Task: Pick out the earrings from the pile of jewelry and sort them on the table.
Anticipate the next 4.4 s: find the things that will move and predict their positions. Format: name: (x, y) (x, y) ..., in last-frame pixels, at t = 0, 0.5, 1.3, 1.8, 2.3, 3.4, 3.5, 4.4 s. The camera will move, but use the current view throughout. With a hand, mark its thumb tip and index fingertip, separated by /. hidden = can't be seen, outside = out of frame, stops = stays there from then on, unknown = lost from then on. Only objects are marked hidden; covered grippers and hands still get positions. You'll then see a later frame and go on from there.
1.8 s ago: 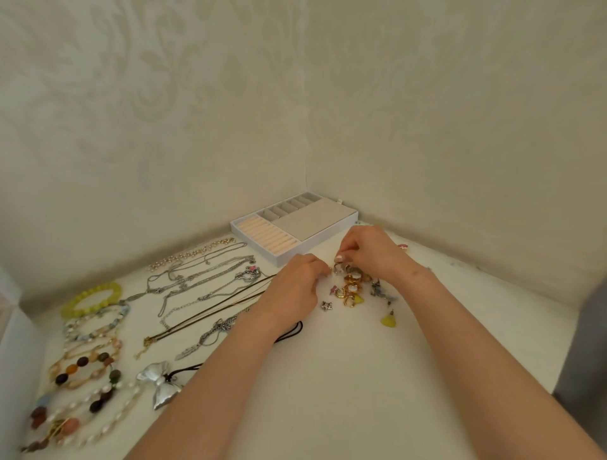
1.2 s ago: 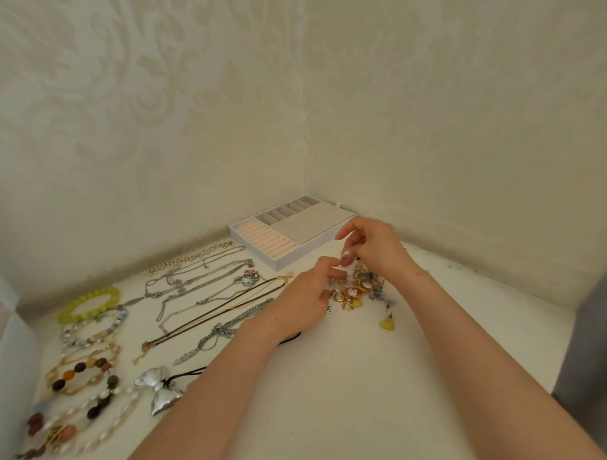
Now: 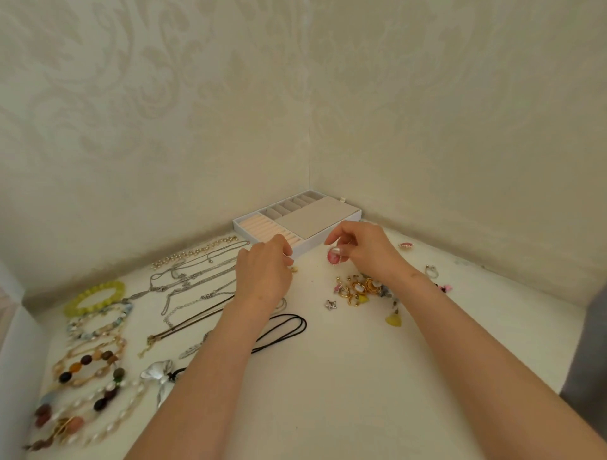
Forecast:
pink oval earring: (334, 256) (331, 254) (315, 255) (305, 255) stops
left hand: (269, 262)/(287, 248) (310, 271)/(337, 258) (338, 270)/(344, 252) (341, 283)/(344, 269) (365, 307)/(369, 288) (368, 300)/(373, 292) (360, 295)/(366, 285) (339, 274)/(350, 266)
right hand: (341, 248)/(330, 246) (334, 251)/(326, 245) (400, 234)/(386, 230) (408, 251)/(398, 246) (385, 278)/(369, 271) (453, 245)/(435, 234) (448, 246)/(424, 234) (381, 270)/(373, 266)

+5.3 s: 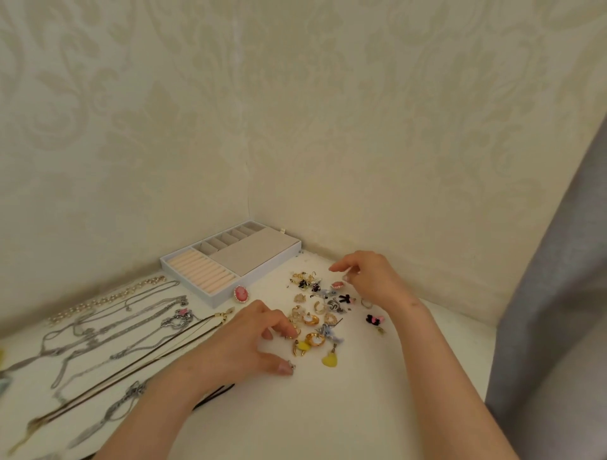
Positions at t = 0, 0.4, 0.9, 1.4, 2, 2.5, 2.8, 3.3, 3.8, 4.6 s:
pink oval earring: (338, 285) (338, 285) (336, 284) (331, 256) (268, 280) (252, 288) stops
small gold earring: hidden hidden hidden hidden hidden hidden hidden (300, 315) (300, 316) (281, 309)
left hand: (298, 369)/(303, 335) (306, 359)/(300, 326) (309, 307)/(297, 274) (343, 280)/(325, 293) (316, 321)/(303, 296) (277, 315)/(283, 293) (283, 320)/(294, 305) (298, 311)/(311, 298) (301, 319)/(304, 315) (273, 305)/(269, 312)
right hand: (354, 274)/(330, 268) (357, 276)/(329, 273) (338, 284)/(330, 275) (332, 254)/(329, 246) (278, 281)/(262, 271) (274, 267)/(267, 258) (317, 294)/(301, 297) (326, 285)/(313, 280) (331, 288)/(309, 285) (315, 295)/(311, 290)

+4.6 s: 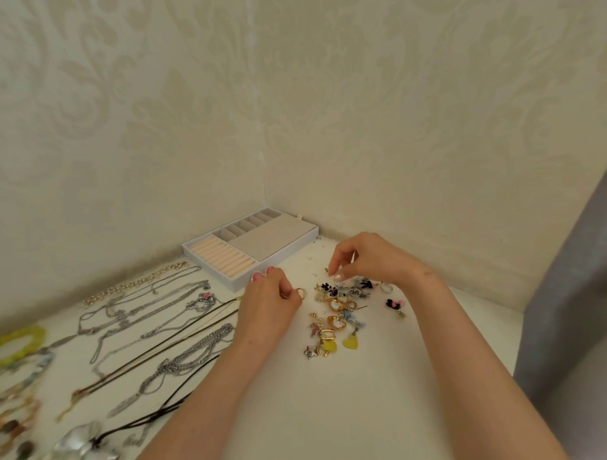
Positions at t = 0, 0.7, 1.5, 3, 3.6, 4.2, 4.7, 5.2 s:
small gold earring: (301, 293) hidden hidden (271, 287) stops
small gold earring: hidden hidden hidden hidden (329, 270) (282, 282) stops
round orange-gold earring: (337, 304) (337, 304) (337, 304) (337, 304) (337, 304) hidden hidden (354, 313)
left hand: (293, 289)/(289, 296) (275, 282)/(269, 275) (289, 291)/(287, 286) (326, 303)/(338, 290) (323, 300)/(324, 278) (333, 305)/(336, 296) (362, 332)/(349, 316) (348, 309)/(344, 313)
right hand: (334, 280)/(330, 274) (359, 290)/(354, 283) (327, 312)/(323, 306) (341, 285)/(338, 278) (327, 271)/(334, 269) (290, 275)/(282, 271) (350, 329)/(341, 313) (350, 322)/(340, 313)

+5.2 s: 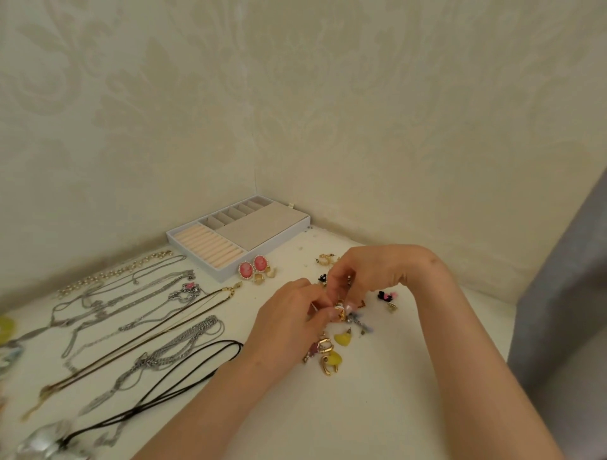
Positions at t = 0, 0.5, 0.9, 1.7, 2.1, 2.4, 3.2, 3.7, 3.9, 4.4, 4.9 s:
round orange-gold earring: (337, 312) (323, 300) (308, 280) (285, 276) (283, 265) (270, 246) (284, 252) hidden hidden hidden (275, 250)
round orange-gold earring: (343, 306) (330, 296) (315, 276) (292, 219) (290, 239) (297, 249) (295, 243) (292, 242) (286, 240) (284, 242) (280, 245)
gold hoop earring: (330, 259) (330, 259) (330, 259) (330, 259) (330, 259) (330, 259) (330, 259) hidden hidden hidden (345, 260)
left hand: (338, 301)/(334, 305) (317, 288)/(321, 299) (303, 270)/(302, 282) (282, 270)/(284, 277) (286, 256)/(280, 269) (274, 244)/(264, 232) (287, 242)/(283, 235) (288, 249)/(283, 239) (289, 247)/(279, 236) (338, 266)/(327, 258) (327, 257)/(335, 260)
right hand: (340, 314)/(330, 305) (327, 303)/(329, 300) (316, 277)/(318, 274) (296, 227)/(287, 221) (294, 246)/(286, 240) (304, 256)/(296, 249) (298, 246)/(296, 239) (295, 250)/(293, 238) (290, 245)/(293, 238) (343, 256)/(330, 253) (346, 271)/(335, 261)

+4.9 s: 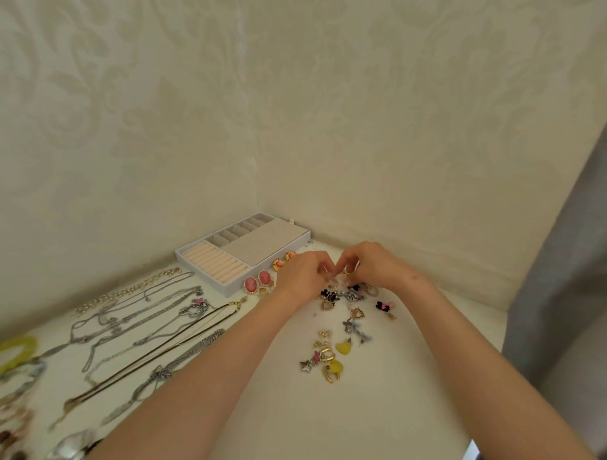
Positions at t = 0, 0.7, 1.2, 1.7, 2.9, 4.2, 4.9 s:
gold hoop earring: (328, 276) (314, 271) (275, 309) (273, 302) hidden (275, 300) (275, 300)
gold hoop earring: (343, 273) (339, 259) (284, 299) (287, 295) (290, 291) stops
left hand: (327, 270)/(335, 273) (310, 268)/(307, 268) (272, 305)/(271, 303) (270, 300)/(269, 298) (325, 350)/(318, 330) (323, 332)/(333, 324) (340, 325)/(338, 286)
right hand: (346, 283)/(334, 274) (338, 265)/(333, 255) (291, 297)/(279, 285) (289, 291)/(288, 289) (339, 351)/(333, 340) (336, 296)/(333, 292) (381, 280)/(357, 275)

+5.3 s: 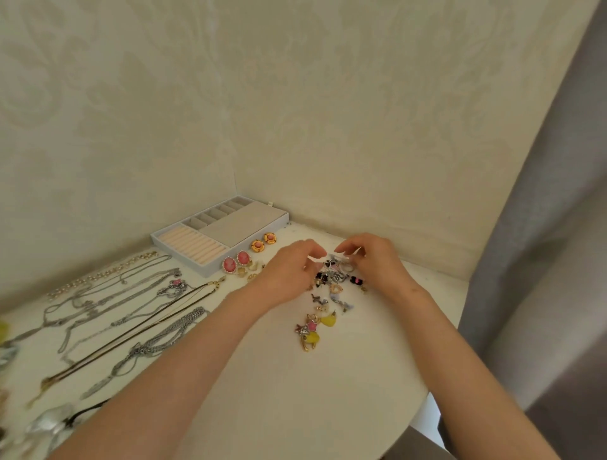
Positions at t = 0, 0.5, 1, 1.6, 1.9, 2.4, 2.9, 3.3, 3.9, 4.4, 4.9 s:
black and pink bow earring: (330, 263) (334, 262) (337, 262) (326, 247) (289, 253) (268, 287) (265, 293) (264, 293) (267, 284) hidden hidden
black and pink bow earring: (357, 281) (354, 280) (352, 278) (355, 270) (344, 253) (294, 258) (276, 278) (282, 280) (277, 281) hidden hidden
left hand: (319, 259)/(326, 249) (333, 257)/(334, 258) (337, 265)/(336, 261) (327, 237)/(323, 233) (293, 260)/(295, 252) (273, 293)/(267, 286) (269, 287)/(258, 278) (271, 296)/(268, 284) (277, 285)/(269, 276) (329, 338)/(317, 280) (275, 286)/(293, 280)
right hand: (360, 260)/(337, 253) (356, 283)/(353, 280) (353, 281)/(355, 276) (354, 267)/(360, 274) (345, 249)/(348, 256) (295, 260)/(293, 255) (274, 281)/(270, 272) (294, 271)/(279, 272) (316, 254)/(295, 248) (340, 274)/(311, 281) (317, 268)/(285, 267)

